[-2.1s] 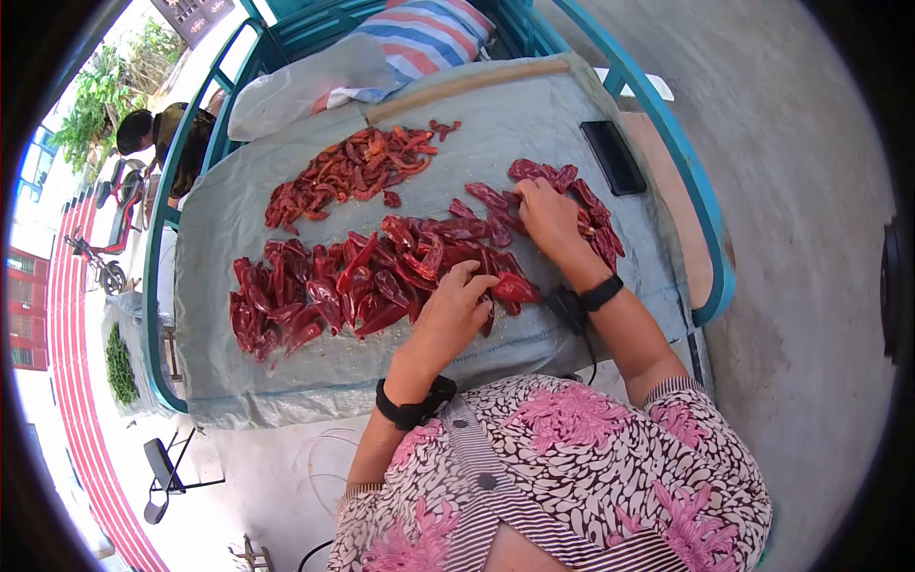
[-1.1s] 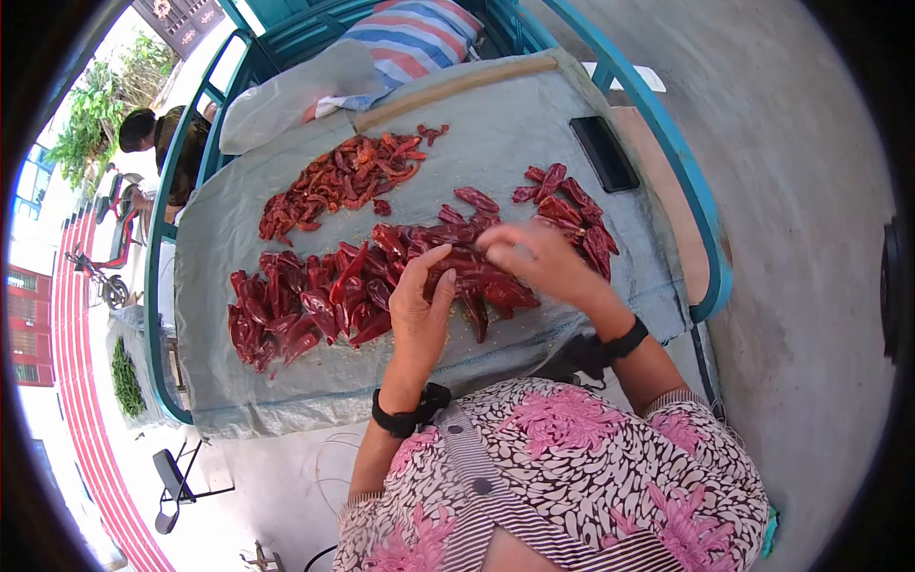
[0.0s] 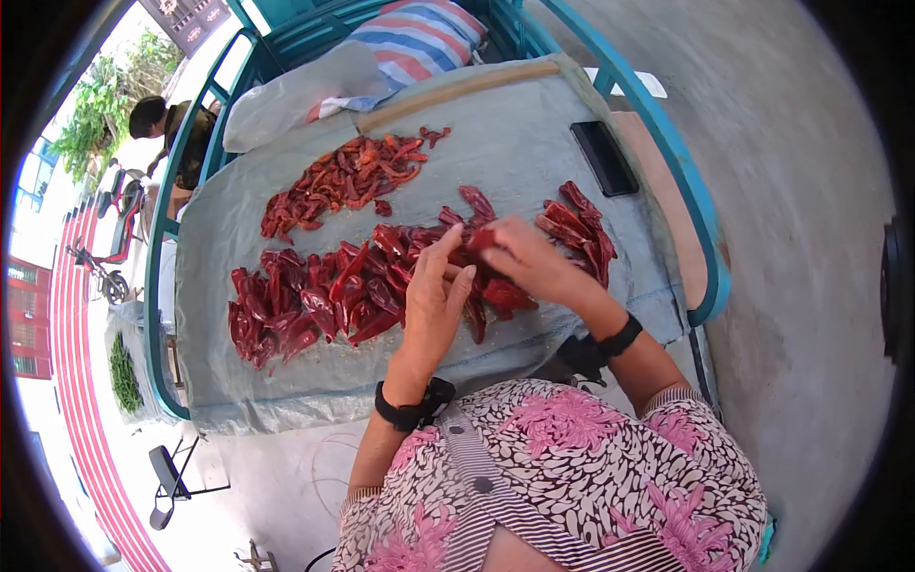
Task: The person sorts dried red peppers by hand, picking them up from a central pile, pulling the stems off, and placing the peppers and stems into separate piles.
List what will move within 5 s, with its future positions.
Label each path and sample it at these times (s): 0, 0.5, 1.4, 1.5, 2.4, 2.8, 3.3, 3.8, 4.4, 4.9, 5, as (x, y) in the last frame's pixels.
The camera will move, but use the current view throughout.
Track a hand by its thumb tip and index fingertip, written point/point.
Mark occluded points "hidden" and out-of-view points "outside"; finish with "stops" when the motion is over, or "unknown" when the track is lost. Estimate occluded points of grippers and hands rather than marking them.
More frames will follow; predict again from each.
red pepper with a yellow-orange end: hidden hidden hidden hidden (475, 231) (474, 254) (473, 251) (456, 238) stops
left hand: (466, 271)/(464, 243) (469, 266)/(468, 249) (477, 278)/(485, 259) (475, 277)/(483, 255) (463, 269)/(456, 232) (458, 258)/(452, 228) (464, 269)/(464, 232) (492, 280)/(487, 263) (496, 258)/(484, 220) (503, 264)/(507, 234) (498, 268)/(504, 236)
right hand: (487, 254)/(478, 241) (484, 263)/(476, 254) (554, 222)/(553, 207) (548, 220)/(547, 212) (547, 226)/(545, 212) (541, 228)/(542, 207) (541, 226)/(535, 211) (564, 211)/(568, 185) (518, 250)/(514, 236) (548, 248)/(539, 230) (552, 242)/(547, 224)

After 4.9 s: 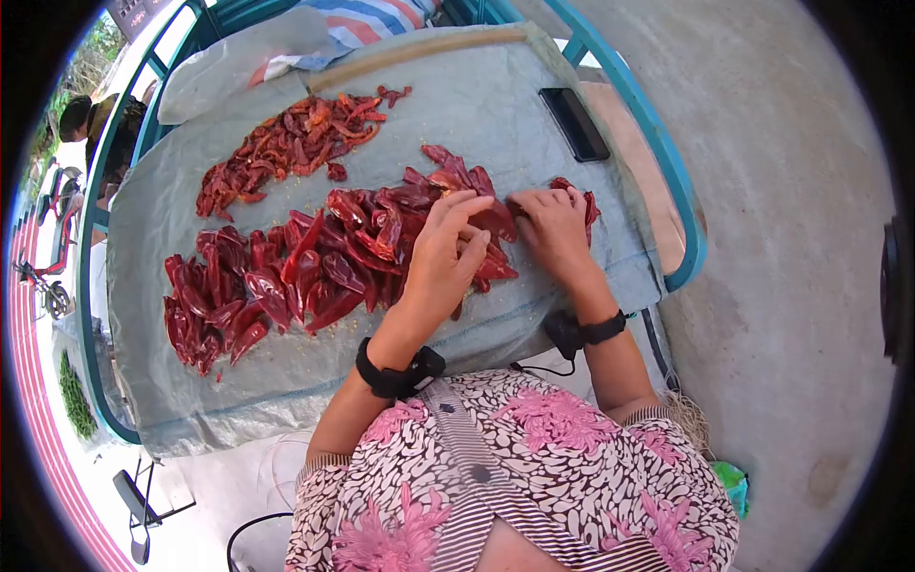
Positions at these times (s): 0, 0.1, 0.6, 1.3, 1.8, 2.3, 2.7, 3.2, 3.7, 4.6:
broad dark red pepper: hidden hidden hidden hidden (509, 247) (559, 211) (519, 254) stops
left hand: (484, 235)/(489, 201) (478, 240)/(485, 204) (482, 244)/(489, 217) (488, 257)/(503, 236) (505, 264)/(513, 232) (472, 242)/(496, 208) (454, 245)/(473, 220) (391, 242)/(406, 220) (341, 234)/(309, 200) unknown
right hand: (522, 218)/(514, 199) (527, 212)/(523, 192) (554, 230)/(561, 204) (560, 242)/(563, 221) (530, 247)/(530, 226) (562, 231)/(574, 198) (543, 227)/(546, 196) (577, 211)/(582, 186) (525, 197)/(534, 173) (535, 161)/(540, 147)

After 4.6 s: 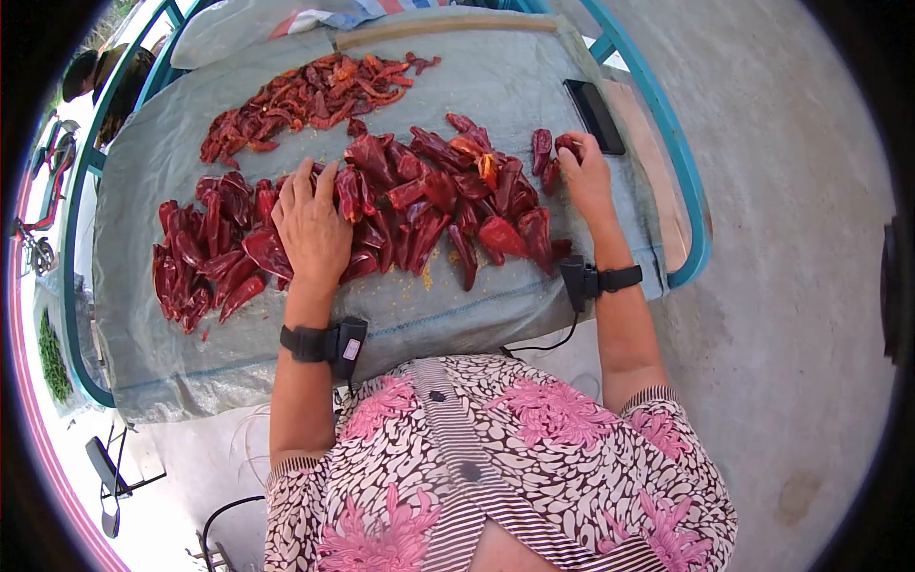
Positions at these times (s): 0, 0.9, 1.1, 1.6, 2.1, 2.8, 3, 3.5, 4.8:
broad bright red pepper: (502, 237) (502, 237) (502, 237) (502, 237) (502, 237) (504, 254) (517, 216) hidden hidden
broad dark red pepper: (536, 236) (536, 236) (536, 236) (548, 205) hidden hidden hidden hidden hidden
right hand: (558, 148)/(563, 134) (594, 210)/(598, 184) (546, 237)/(555, 200) (545, 224)/(553, 188) (525, 221)/(533, 208) (500, 244)/(498, 226) (526, 214)/(526, 199) (526, 190)/(534, 176) (525, 208)/(539, 176)

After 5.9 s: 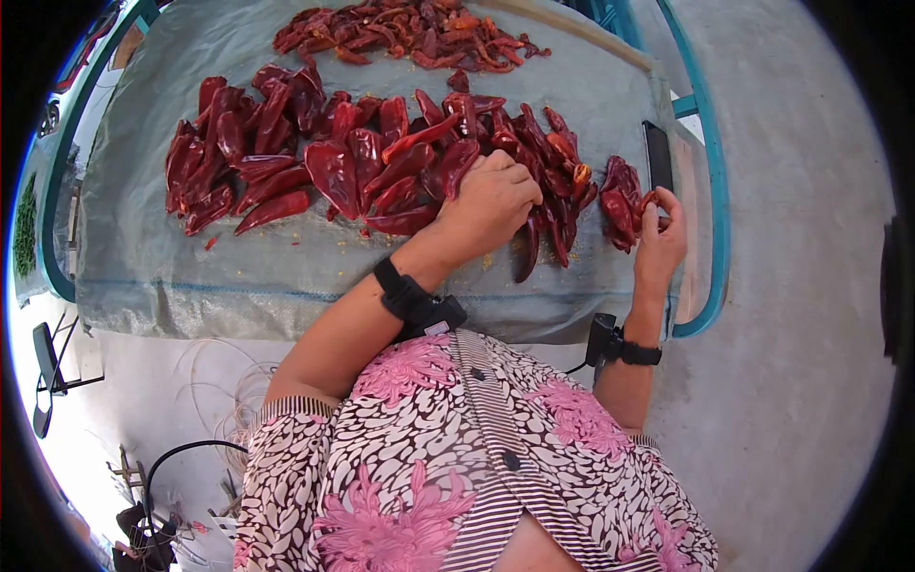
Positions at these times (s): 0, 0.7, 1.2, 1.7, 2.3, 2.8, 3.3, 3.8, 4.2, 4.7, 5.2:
red pepper with a yellow-orange end: (580, 180) (580, 180) (578, 179) (630, 180) (611, 186) (611, 186) hidden hidden hidden hidden hidden
left hand: (526, 206)/(535, 200) (521, 211)/(538, 205) (522, 233)/(537, 220) (523, 209)/(543, 204) (524, 207)/(533, 194) (523, 208)/(532, 198) (524, 210)/(534, 202) (557, 177)/(576, 147) (540, 167)/(553, 131) (532, 179)/(540, 125) (533, 179)/(542, 124)
right hand: (649, 205)/(656, 190) (607, 206)/(616, 176) (585, 199)/(592, 170) (625, 188)/(632, 171) (575, 229)/(593, 191) (582, 223)/(583, 197) (583, 192)/(593, 163) (582, 180)/(592, 156) (616, 186)/(629, 165) (585, 160)/(589, 134) (642, 161)/(656, 143)

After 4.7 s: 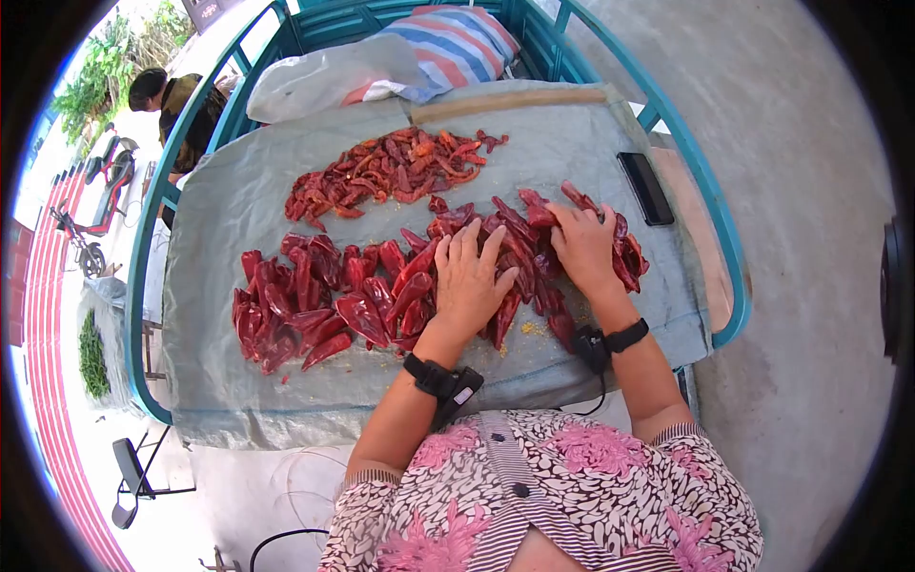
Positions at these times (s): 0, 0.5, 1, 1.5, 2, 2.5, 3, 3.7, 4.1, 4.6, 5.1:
flat wide red pepper: hidden hidden hidden hidden (565, 232) (530, 252) (526, 262) hidden hidden hidden hidden
right hand: (556, 231)/(551, 207) (603, 210)/(609, 187) (552, 216)/(544, 200) (566, 254)/(554, 216) (575, 244)/(567, 217) (538, 252)/(523, 246) (541, 259)/(536, 229) (537, 234)/(536, 212) (555, 219)/(550, 202) (552, 242)/(545, 220) (581, 210)/(583, 192)

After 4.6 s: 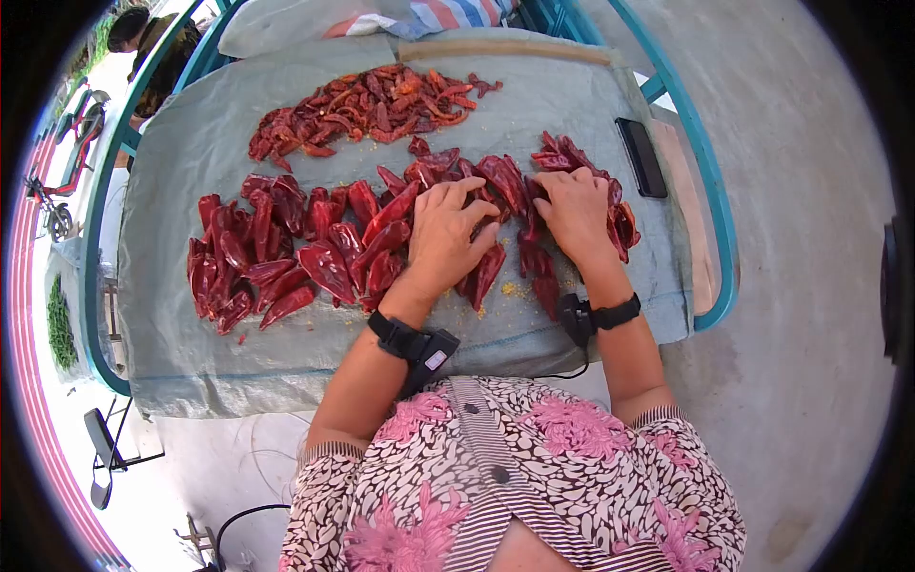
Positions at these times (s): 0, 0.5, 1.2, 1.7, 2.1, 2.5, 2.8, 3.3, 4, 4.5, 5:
tapered dark red pepper: (546, 293) (546, 293) (546, 293) (546, 293) (546, 293) (546, 293) (546, 293) (546, 293) (530, 269) hidden hidden
glossy red pepper: hidden hidden (493, 181) (493, 181) (493, 181) (533, 164) hidden hidden hidden hidden hidden
narrow red pepper: hidden hidden (508, 186) (508, 186) (508, 186) (508, 186) (497, 174) (507, 163) hidden hidden hidden
left hand: (491, 229)/(493, 211) (490, 227)/(491, 212) (488, 227)/(489, 211) (487, 227)/(488, 212) (485, 228)/(486, 212) (485, 229)/(485, 213) (487, 229)/(488, 213) (487, 228)/(490, 210) (483, 218)/(492, 204) (463, 176)/(480, 175) (443, 246)/(443, 225)
right hand: (540, 200)/(535, 176) (577, 171)/(581, 151) (580, 189)/(574, 164) (545, 228)/(537, 220) (525, 195)/(529, 177) (538, 190)/(544, 160) (516, 196)/(517, 168) (523, 184)/(527, 169) (521, 267)/(525, 244) (525, 245)/(534, 217) (548, 235)/(560, 204)

